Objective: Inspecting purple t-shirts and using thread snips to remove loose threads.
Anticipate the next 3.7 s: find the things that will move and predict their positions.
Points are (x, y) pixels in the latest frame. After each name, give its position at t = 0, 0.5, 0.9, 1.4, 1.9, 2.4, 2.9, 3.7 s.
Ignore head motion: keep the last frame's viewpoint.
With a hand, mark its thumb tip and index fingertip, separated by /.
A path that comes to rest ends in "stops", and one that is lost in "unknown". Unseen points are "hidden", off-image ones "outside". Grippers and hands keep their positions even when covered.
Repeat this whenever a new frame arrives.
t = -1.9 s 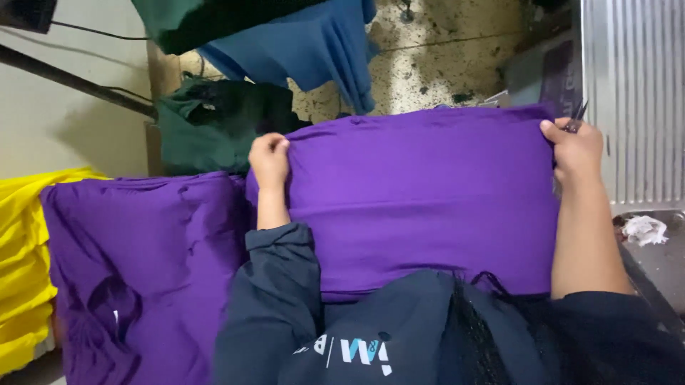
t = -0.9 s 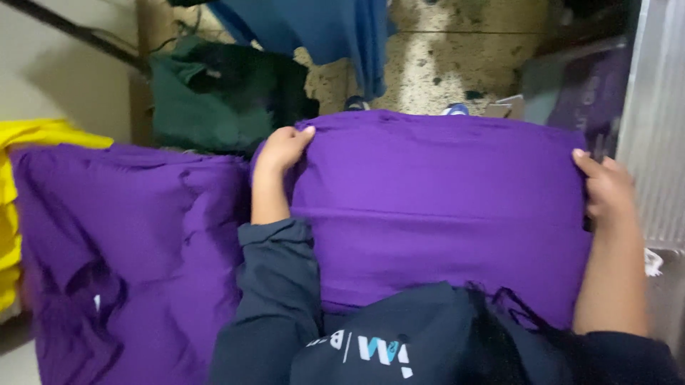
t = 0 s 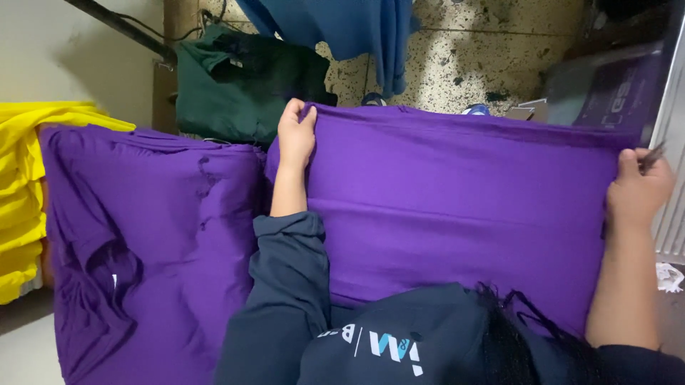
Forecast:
purple t-shirt: (455, 207) (461, 211) (463, 232) (489, 240) (465, 236) (466, 239) (464, 239) (471, 243)
thread snips: (650, 160) (629, 161) (633, 270) (640, 316) (574, 280) (611, 275) (609, 280) (629, 282)
left hand: (312, 109)/(305, 120) (344, 124)/(338, 91) (561, 256)/(592, 233) (543, 274)/(542, 274) (552, 274)/(555, 269) (569, 298)/(565, 283) (572, 261)/(564, 266) (564, 268)/(559, 266)
right hand: (629, 152)/(631, 154) (610, 151)/(606, 157) (596, 261)/(600, 251) (597, 307)/(607, 299) (565, 281)/(569, 286) (603, 259)/(594, 257) (588, 260)/(585, 268) (611, 277)/(618, 267)

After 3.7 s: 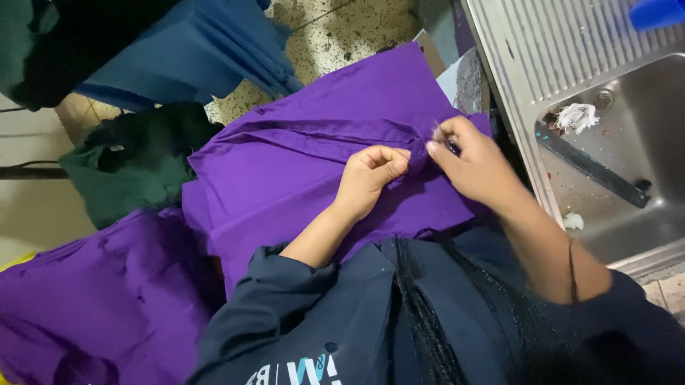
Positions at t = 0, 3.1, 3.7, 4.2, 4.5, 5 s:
purple t-shirt: (321, 184) (339, 222) (323, 223) (329, 224) (322, 232) (337, 215)
thread snips: (447, 142) hidden (246, 232) (251, 229) (247, 242) (240, 251)
left hand: (404, 161)/(402, 162) (199, 239)/(203, 220) (246, 249)/(218, 224) (237, 251)/(204, 230) (235, 255)/(217, 243) (218, 251)/(214, 250)
right hand: (431, 147)/(437, 135) (443, 125)/(440, 111) (224, 244)/(226, 242) (229, 242)/(226, 235) (223, 255)/(225, 253) (242, 265)/(220, 244)

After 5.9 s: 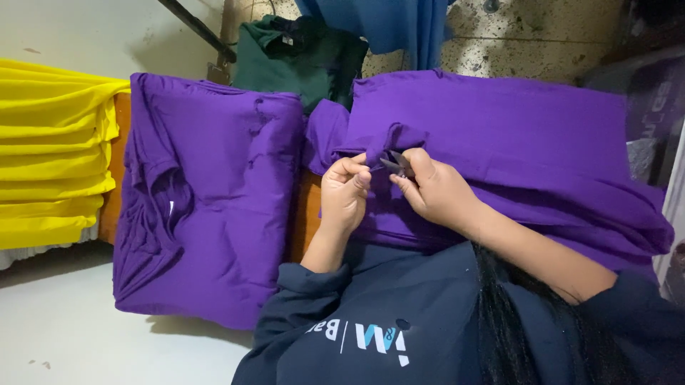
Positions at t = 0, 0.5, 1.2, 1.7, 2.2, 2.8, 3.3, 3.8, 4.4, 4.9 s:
purple t-shirt: (495, 198) (496, 198) (497, 196) (500, 197) (496, 198) (492, 198) (493, 196) (489, 195) (510, 193) (516, 200)
thread snips: (398, 165) (393, 169) (430, 160) (447, 152) (408, 174) (411, 176) (420, 159) (414, 166) (429, 159) (419, 173)
left hand: (368, 172)/(363, 174) (380, 179)/(372, 177) (386, 176)/(377, 177) (388, 173)/(377, 158) (385, 174)/(377, 166) (397, 179)/(384, 164) (355, 158)/(354, 164) (389, 170)/(387, 166) (382, 165)/(386, 179) (395, 177)/(397, 186)
right hand: (398, 180)/(403, 163) (399, 182)/(400, 165) (406, 158)/(409, 159) (420, 150)/(424, 160) (391, 186)/(401, 164) (397, 175)/(390, 176) (406, 169)/(398, 166) (403, 172)/(395, 171) (423, 175)/(425, 148) (432, 184)/(433, 177)

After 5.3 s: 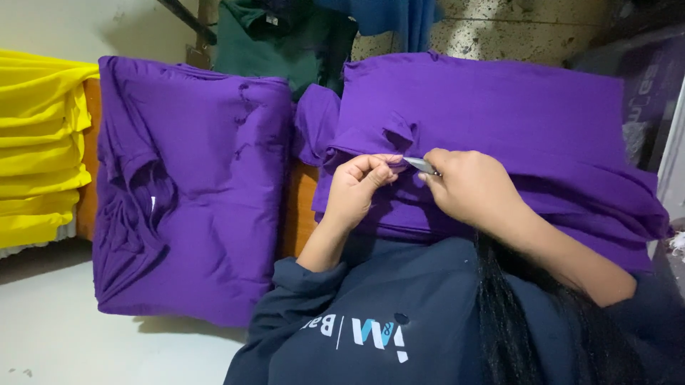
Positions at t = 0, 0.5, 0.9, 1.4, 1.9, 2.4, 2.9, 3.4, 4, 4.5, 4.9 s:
purple t-shirt: (518, 190) (495, 188) (498, 184) (501, 184) (517, 185) (522, 190) (522, 189) (501, 186) (517, 192) (493, 184) (489, 187)
thread snips: (424, 166) (429, 166) (430, 154) (431, 157) (431, 155) (416, 167) (418, 171) (673, 184) outside outside outside
left hand: (387, 165)/(389, 175) (364, 147)/(366, 151) (401, 169)/(392, 146) (348, 139)/(350, 138) (397, 168)/(395, 163) (396, 170)/(399, 165) (394, 170)/(399, 166) (365, 167)/(352, 161) (355, 162)/(361, 133) (625, 271)/(640, 225) (590, 227)/(581, 219)
right hand: (430, 180)/(431, 165) (414, 175)/(407, 170) (413, 163)/(404, 161) (417, 167)/(407, 164) (422, 171)/(423, 140) (432, 178)/(434, 173) (427, 186)/(432, 175) (620, 196)/(667, 171) outside outside outside

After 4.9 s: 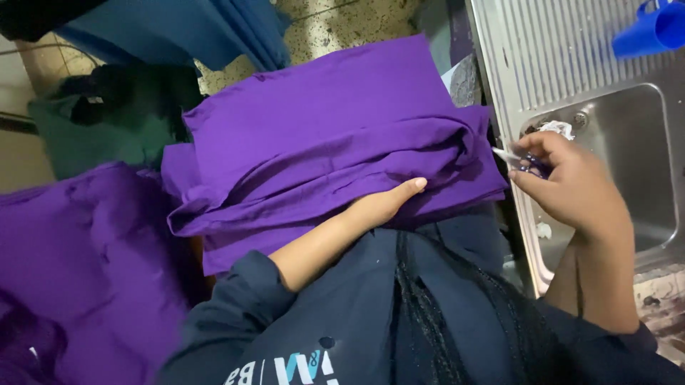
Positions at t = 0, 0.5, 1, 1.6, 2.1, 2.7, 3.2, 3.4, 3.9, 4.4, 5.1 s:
purple t-shirt: (337, 180) (335, 183) (331, 183) (327, 181) (322, 184) (320, 186) (316, 186) (317, 185) (313, 186) stops
thread snips: (522, 163) (435, 177) (417, 181) (402, 190) (399, 191) (375, 195) (354, 200) (356, 199) (338, 205) (320, 208) (314, 210)
left hand: (422, 179)/(423, 170) (416, 181)/(417, 179) (411, 186)/(414, 188) (395, 203)/(402, 201) (377, 199)/(382, 203) (379, 204)/(379, 189) (369, 217)/(373, 191) (339, 213)/(340, 205) (335, 215)/(336, 199) (329, 217)/(333, 200) (298, 220)/(301, 217)
right hand: (511, 175)/(513, 149) (424, 195)/(432, 175) (406, 192)/(418, 181) (391, 197)/(402, 190) (388, 202)/(398, 190) (368, 205)/(382, 191) (345, 211)/(360, 199) (349, 206)/(362, 201) (330, 215)/(350, 203) (311, 219)/(330, 205) (304, 221)/(321, 207)

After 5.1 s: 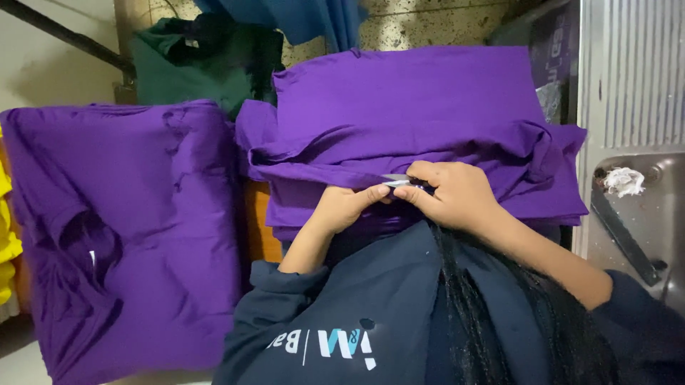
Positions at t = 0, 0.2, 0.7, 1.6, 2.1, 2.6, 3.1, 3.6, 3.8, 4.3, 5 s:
purple t-shirt: (405, 160) (402, 161) (404, 161) (433, 169) (445, 173) (433, 154) (450, 145) (459, 146) (460, 146) (444, 147) (456, 147)
thread snips: (408, 182) (405, 182) (397, 185) (578, 162) (640, 160) (608, 160) (641, 161) (617, 194) (621, 195) (613, 192) (609, 198)
left hand: (385, 189)/(387, 187) (389, 191)/(389, 188) (395, 193)/(393, 180) (299, 175)/(282, 145) (258, 196)/(272, 186) (585, 167)/(567, 163) (568, 178)/(555, 185) (576, 173)/(578, 171) (576, 169)/(576, 176) (555, 162)/(557, 166) (563, 184)/(595, 157)
right hand: (398, 189)/(412, 181) (395, 192)/(409, 182) (387, 190)/(404, 183) (558, 166)/(564, 165) (602, 177)/(614, 164) (581, 163)/(581, 166) (611, 165)/(627, 155) (607, 210)/(627, 193) (614, 209)/(632, 196) (601, 207)/(626, 187) (604, 210)/(621, 189)

